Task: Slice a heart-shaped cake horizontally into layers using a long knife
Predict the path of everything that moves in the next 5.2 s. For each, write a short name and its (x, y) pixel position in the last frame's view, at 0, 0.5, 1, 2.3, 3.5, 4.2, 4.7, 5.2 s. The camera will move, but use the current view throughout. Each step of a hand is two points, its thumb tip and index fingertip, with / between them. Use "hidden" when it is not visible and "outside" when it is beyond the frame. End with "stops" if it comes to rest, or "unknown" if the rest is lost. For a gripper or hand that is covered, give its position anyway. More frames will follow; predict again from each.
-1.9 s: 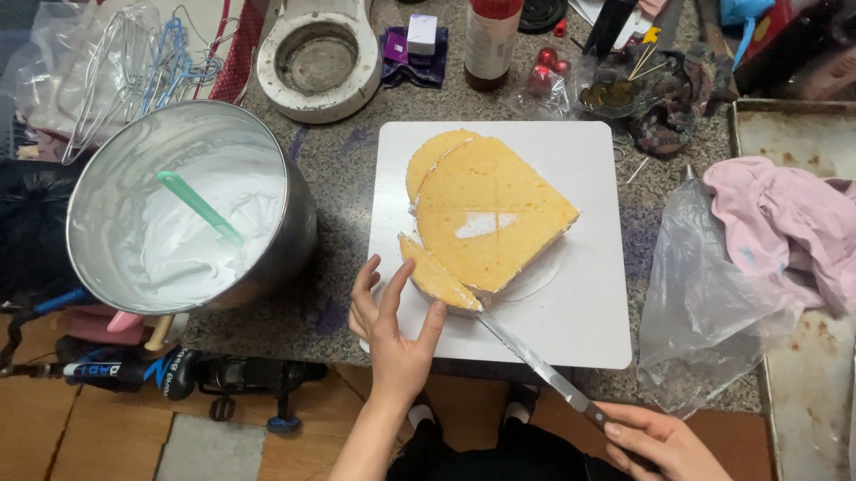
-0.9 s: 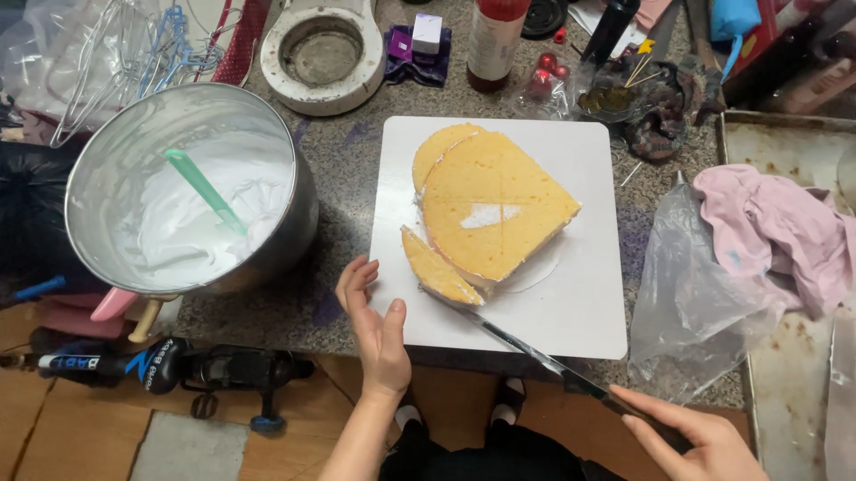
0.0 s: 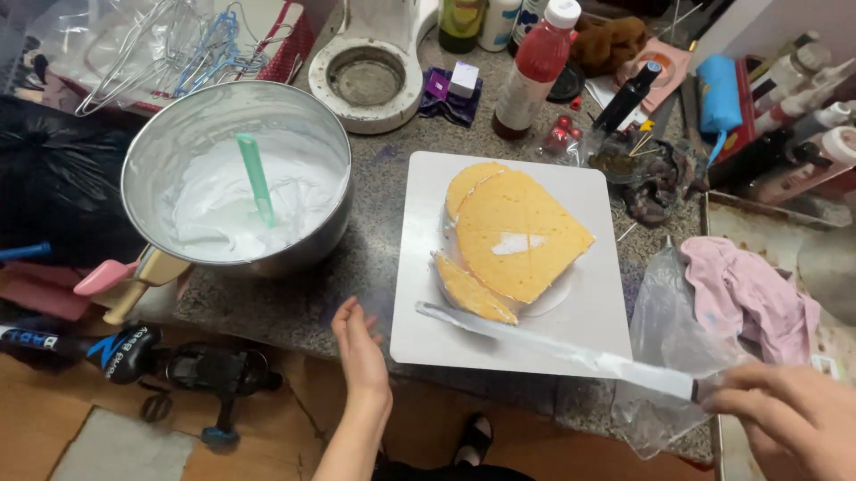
long serrated knife: (602, 363) (485, 298) (469, 261) (464, 258) (468, 238) (469, 241) (567, 266) (546, 262)
white square cake board: (508, 262) (499, 250) stops
heart-shaped sponge cake: (516, 234) (497, 226) (493, 233) (487, 230) (484, 220) (484, 221) (484, 220) (490, 218)
left hand: (354, 314)/(356, 301) (371, 321)/(421, 309) (377, 324)/(424, 315) (366, 319)/(410, 309) (350, 300)/(386, 292) (342, 295)/(378, 279) (343, 294)/(379, 275) (377, 298)/(414, 287)
right hand: (742, 393)/(710, 397) (562, 278)/(519, 274) (543, 229)/(549, 236) (536, 244)/(545, 231) (508, 219)/(532, 204) (523, 218)/(511, 209) (660, 252)/(639, 236) (636, 245)/(599, 222)

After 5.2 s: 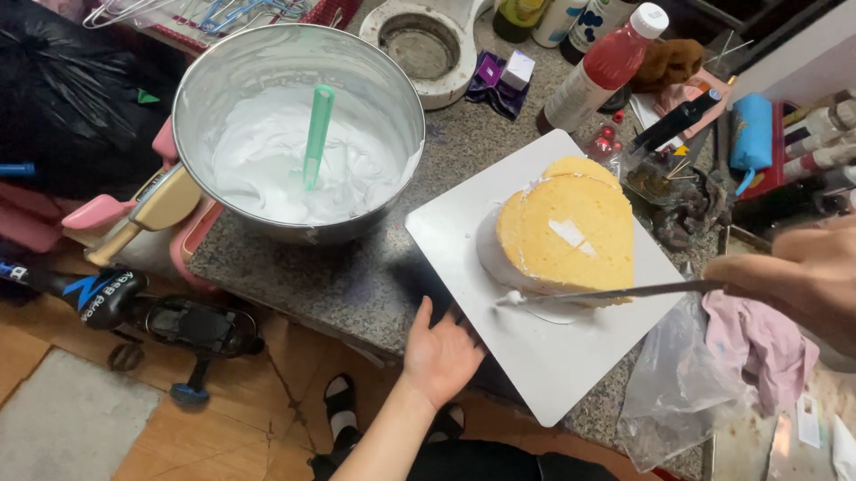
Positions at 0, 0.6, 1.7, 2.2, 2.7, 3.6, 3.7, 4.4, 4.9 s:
long serrated knife: (629, 291) (672, 295) (630, 272) (607, 271) (638, 287) (586, 265) (588, 264) (588, 251) (586, 246)
left hand: (431, 294)/(471, 290) (432, 296)/(470, 293) (432, 295)/(468, 293) (433, 298)/(471, 293) (439, 301)/(478, 299) (436, 316)/(491, 314) (437, 316)/(491, 315) (446, 321)/(498, 323) (454, 324)/(502, 328)
right hand: (736, 294)/(698, 263) (775, 274)/(767, 280) (748, 274)/(682, 249) (731, 268)/(665, 239) (784, 283)/(745, 241) (696, 227)/(682, 221) (703, 225)/(698, 229) (708, 212)/(679, 221) (663, 212)/(681, 206)

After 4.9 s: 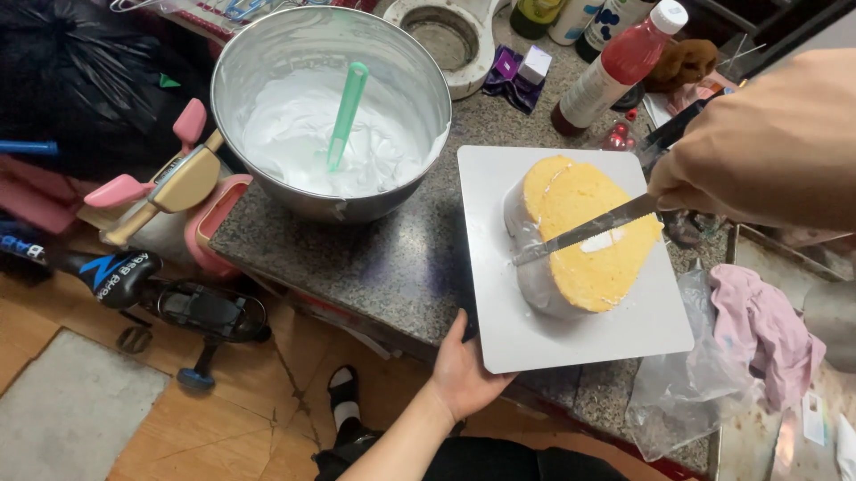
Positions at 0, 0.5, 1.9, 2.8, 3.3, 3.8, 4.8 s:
long serrated knife: (598, 226) (601, 217) (626, 280) (612, 249) (614, 274) (607, 274) (607, 242)
left hand: (463, 309)/(510, 313) (469, 310)/(523, 316) (475, 308)/(518, 316) (471, 309)/(513, 315) (470, 308)/(513, 313) (447, 297)/(493, 296) (434, 294)/(468, 287)
right hand: (674, 192)/(691, 188) (679, 190)/(692, 182) (704, 250)/(715, 251) (687, 238)/(710, 240) (695, 264)/(698, 259) (698, 275)/(685, 269) (730, 240)/(664, 213)

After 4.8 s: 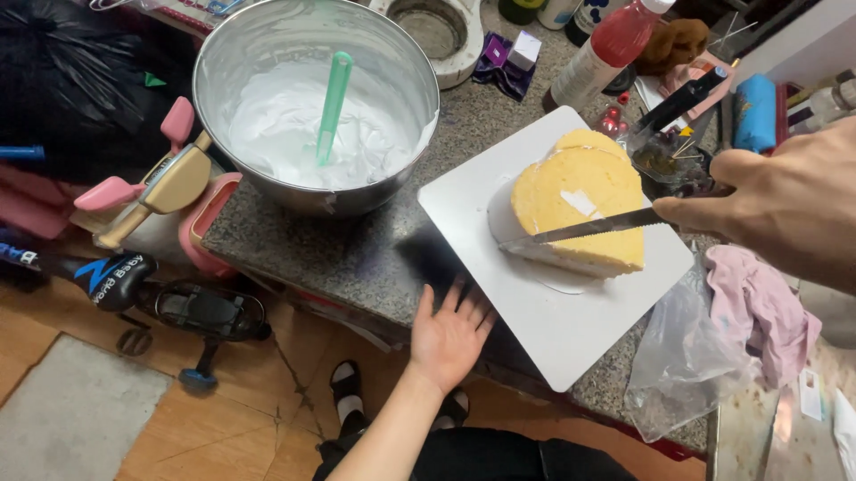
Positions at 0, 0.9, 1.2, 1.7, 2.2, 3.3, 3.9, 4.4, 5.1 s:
long serrated knife: (602, 226) (665, 286) (657, 285) (641, 283) (641, 277) hidden (674, 322) (657, 341) (627, 384)
white square cake board: (558, 243) (559, 230) (556, 234) (571, 229) (570, 224) (574, 233) (564, 238) stops
left hand: (431, 284)/(464, 276) (423, 281)/(465, 272) (453, 291)/(483, 278) (472, 291)/(498, 281) (480, 294)/(503, 280) (486, 297)/(507, 284) (432, 261)/(473, 266) (436, 262)/(475, 265) (440, 270)/(481, 275)
right hand: (724, 219)/(658, 195) (769, 298)/(738, 268) unknown

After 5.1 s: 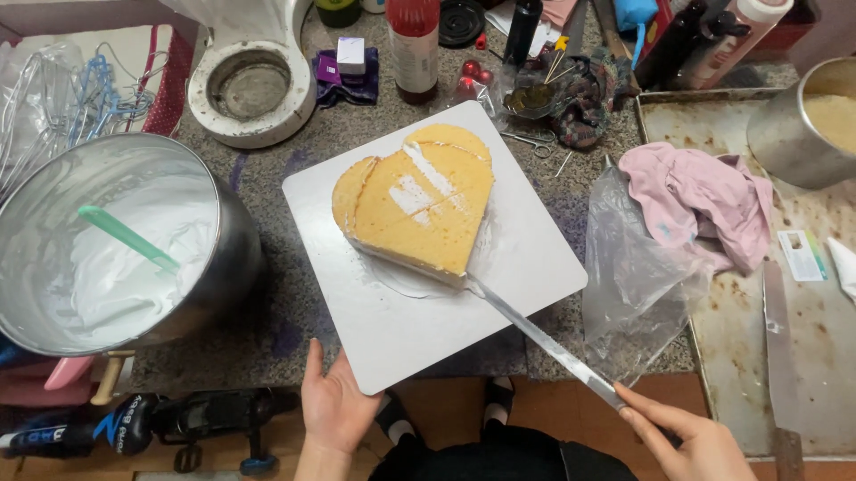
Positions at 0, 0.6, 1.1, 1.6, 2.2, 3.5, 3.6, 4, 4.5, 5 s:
long serrated knife: (559, 354) (586, 342) (554, 353) (567, 343) (586, 330) hidden hidden (529, 402) (549, 338) (539, 342)
heart-shaped sponge cake: (417, 200) (415, 209) (421, 222) (415, 227) (416, 227) (411, 232) (412, 233) (421, 232) (431, 226) (441, 224)
left hand: (315, 337)/(365, 318) (341, 339)/(376, 335) (355, 359)/(390, 332) (374, 358)/(398, 333) (377, 357)/(404, 334) (382, 359)/(415, 338) (368, 353)/(412, 336) (340, 346)/(376, 342) (403, 352)/(431, 337) (351, 339)/(391, 318)
right hand: (630, 418)/(619, 386) (640, 415)/(642, 385) (617, 423)/(613, 393) unknown

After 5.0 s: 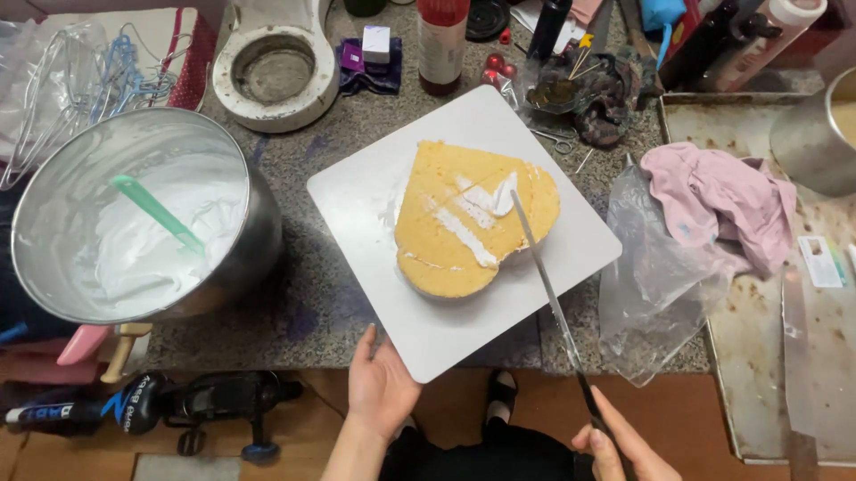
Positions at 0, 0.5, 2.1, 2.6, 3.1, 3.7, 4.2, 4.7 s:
long serrated knife: (564, 334) (559, 363) (547, 365) (579, 391) (586, 355) (573, 342) (561, 344) (556, 345)
left hand: (374, 324)/(414, 305) (404, 322)/(441, 307) (400, 328)/(438, 314) (371, 324)/(409, 309) (344, 329)/(382, 311) stops
right hand: (594, 431)/(593, 384) (601, 467)/(594, 418) (585, 451)/(582, 409) outside/(619, 445) (668, 453)/(645, 402) (655, 429)/(629, 390) (642, 428)/(618, 388) (621, 425)/(602, 386)

